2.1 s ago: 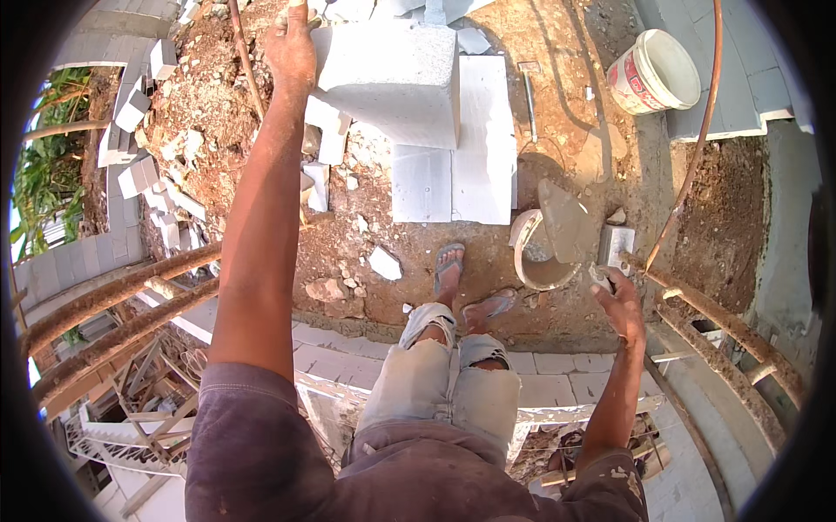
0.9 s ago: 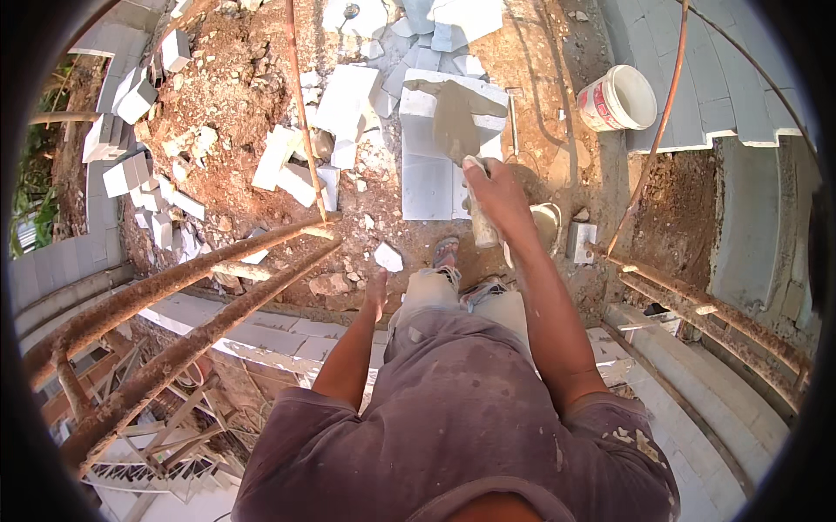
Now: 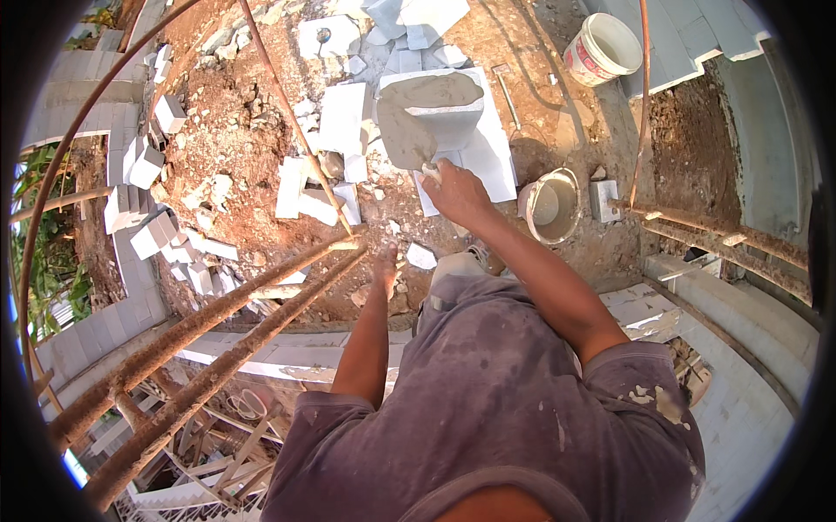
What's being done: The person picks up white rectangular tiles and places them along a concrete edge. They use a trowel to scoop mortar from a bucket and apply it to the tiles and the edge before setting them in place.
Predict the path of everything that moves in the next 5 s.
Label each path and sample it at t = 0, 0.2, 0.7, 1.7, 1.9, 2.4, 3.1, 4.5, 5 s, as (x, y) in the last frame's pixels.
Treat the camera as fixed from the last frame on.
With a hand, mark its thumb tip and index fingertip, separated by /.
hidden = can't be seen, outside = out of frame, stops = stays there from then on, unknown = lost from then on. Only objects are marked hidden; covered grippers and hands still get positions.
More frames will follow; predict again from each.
white rectangular block: (435, 111) (431, 108) (407, 111) (385, 205) (396, 211) (597, 282) (604, 421) (653, 348) (651, 344)
mortar trowel: (409, 144) (452, 140) (557, 229) (544, 226) stops
left hand: (393, 244)/(395, 247) (398, 230)/(395, 227) (364, 138)/(369, 137) (375, 194)/(373, 190) (394, 216)/(394, 211) (576, 277)/(586, 290) (768, 207)/(748, 151) (805, 295)/(802, 193) (803, 296)/(806, 215)
right hand: (429, 181)/(447, 172) (466, 185)/(481, 173) (555, 226)/(560, 231) (464, 216)/(484, 166) (490, 255)/(510, 191) (584, 364)/(636, 328) (589, 427)/(611, 437) (652, 340)/(667, 352) (656, 337)/(670, 348)

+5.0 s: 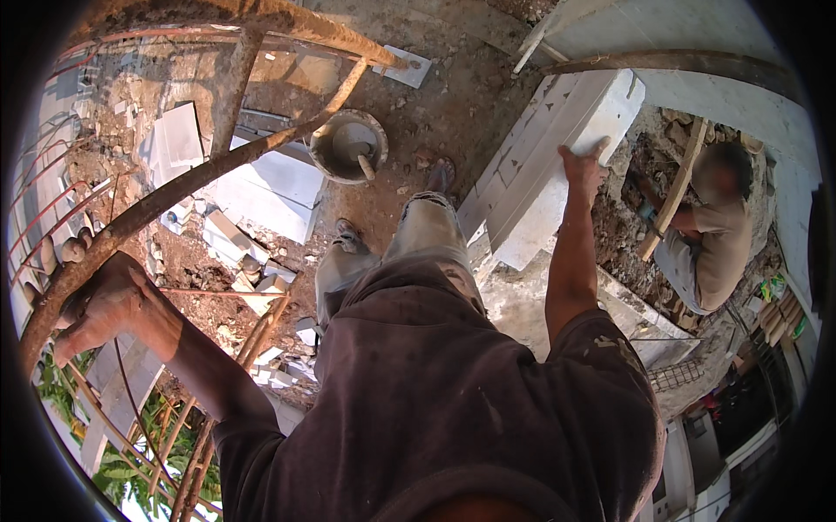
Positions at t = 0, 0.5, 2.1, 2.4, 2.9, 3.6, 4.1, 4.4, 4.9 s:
white rectangular block: (564, 163) (573, 164) (560, 165) (556, 179) (553, 174) (563, 165) (578, 166) (582, 159) (577, 156)
left hand: (68, 360)/(41, 276) (67, 345)/(42, 265) (542, 182)/(531, 167) (544, 181)/(532, 160) (546, 179)/(534, 156) (546, 188)/(533, 169) (550, 180)/(540, 159) (553, 183)/(535, 160) (553, 192)/(543, 160)
right hand: (562, 149)/(610, 139) (564, 151)/(606, 143) (517, 280)/(499, 252) (522, 272)/(511, 239) (514, 280)/(504, 244) (514, 273)/(507, 237) (546, 274)/(536, 264) (683, 203)/(647, 187) (648, 91)/(625, 99)

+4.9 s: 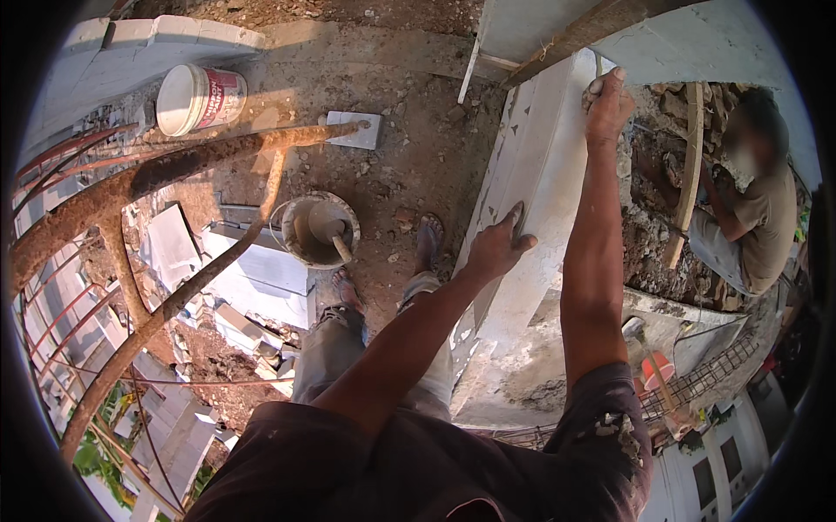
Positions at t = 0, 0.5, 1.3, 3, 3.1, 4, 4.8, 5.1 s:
white rectangular block: (549, 196) (550, 202) (544, 220) (507, 226) stops
white rectangular block: (265, 264) (265, 264) (265, 264) (265, 264) (265, 264) (281, 289) (209, 339) (184, 309)
left hand: (535, 243)/(516, 204) (542, 242)/(518, 199) (529, 290)/(502, 250) (318, 337)/(330, 333) (324, 335)/(336, 332) (295, 292)/(313, 287) (234, 354)/(239, 344) (175, 324)/(175, 313)
right hand: (620, 69)/(594, 91) (625, 191)/(584, 186) (581, 197)/(563, 202) (304, 306)/(323, 290) (305, 309)/(323, 292) (287, 251)/(304, 238) (232, 312)/(243, 283) (188, 274)/(208, 253)

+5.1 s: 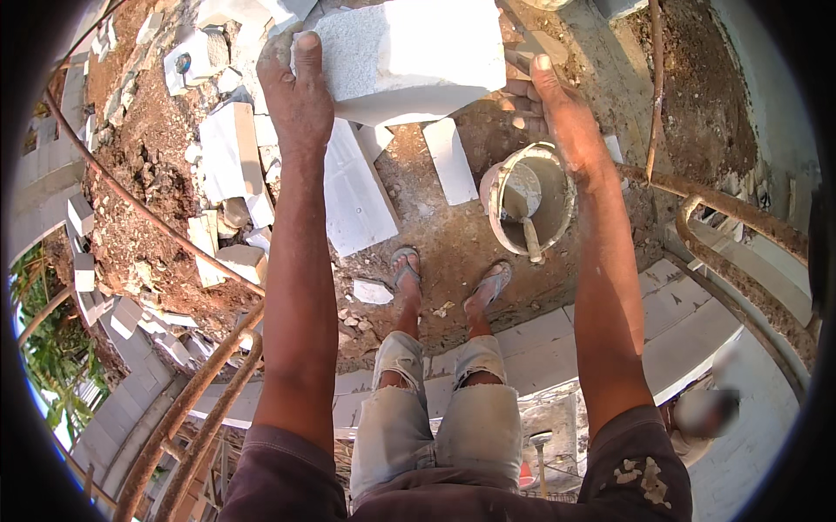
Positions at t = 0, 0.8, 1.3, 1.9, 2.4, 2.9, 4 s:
white rectangular block: (408, 59) (355, 81) (345, 90) (373, 58) (380, 59) (377, 66) (322, 102)
mortar trowel: hidden (543, 187) (527, 225) (560, 165) outside (437, 14) (526, 220)
left hand: (310, 38)/(297, 27) (255, 13)/outside (240, 25)/(217, 5) (264, 21)/(283, 14) (273, 20)/(293, 8) (268, 25)/(287, 13) (253, 77)/(282, 76)
right hand: (538, 65)/(528, 82) (561, 223)/(562, 210) (553, 251)/(549, 232) (617, 249)/(614, 207) (591, 69)/(556, 2) (573, 88)/(550, 35) (407, 113)/(420, 78)

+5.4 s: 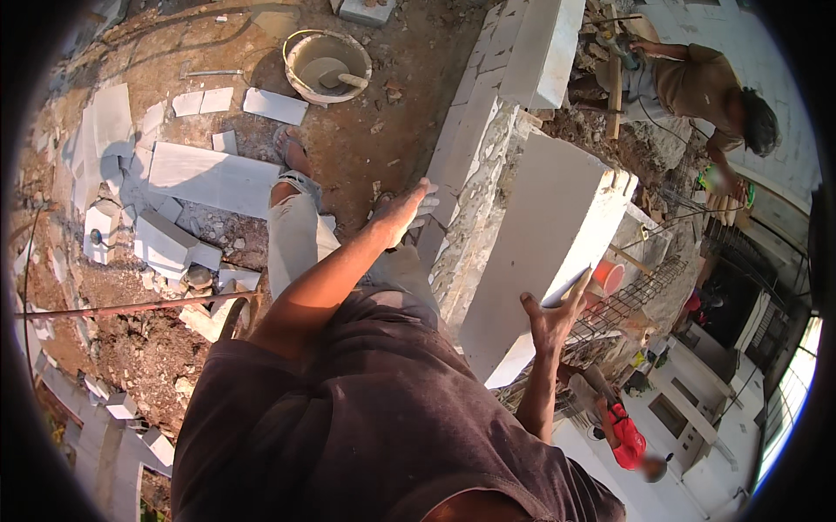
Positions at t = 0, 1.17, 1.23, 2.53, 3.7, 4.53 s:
white rectangular block: (546, 254) (498, 214) (499, 214) (502, 205) (497, 188) (499, 191)
left hand: (423, 178)/(430, 189) (229, 293)/(234, 284) (230, 298)/(235, 290) (457, 224)/(443, 226) (490, 213)/(470, 187) (500, 197)/(486, 168)
right hand: (526, 298)/(592, 269) (488, 206)/(531, 185) (489, 204)/(532, 184) unknown

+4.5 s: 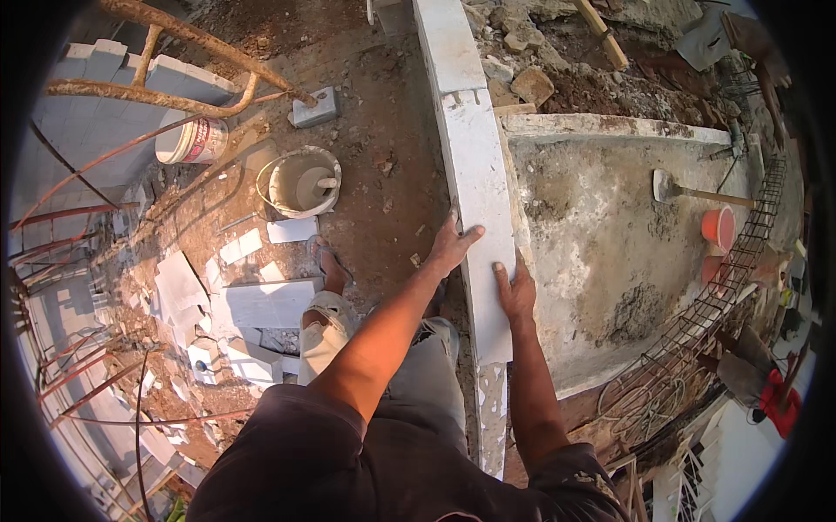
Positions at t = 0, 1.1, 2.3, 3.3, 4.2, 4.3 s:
white rectangular block: (482, 222) (529, 253) (484, 214) (482, 227) stops
left hand: (484, 230)/(458, 204) (471, 298)/(483, 300) (477, 180)/(461, 165) (474, 183)/(453, 159) (492, 316)/(483, 301) (492, 315)/(481, 298)
right hand: (499, 263)/(514, 243) (542, 289)/(525, 299) (501, 293)/(515, 284) (538, 367)/(509, 358) (538, 351)/(509, 331) (536, 362)/(509, 347)

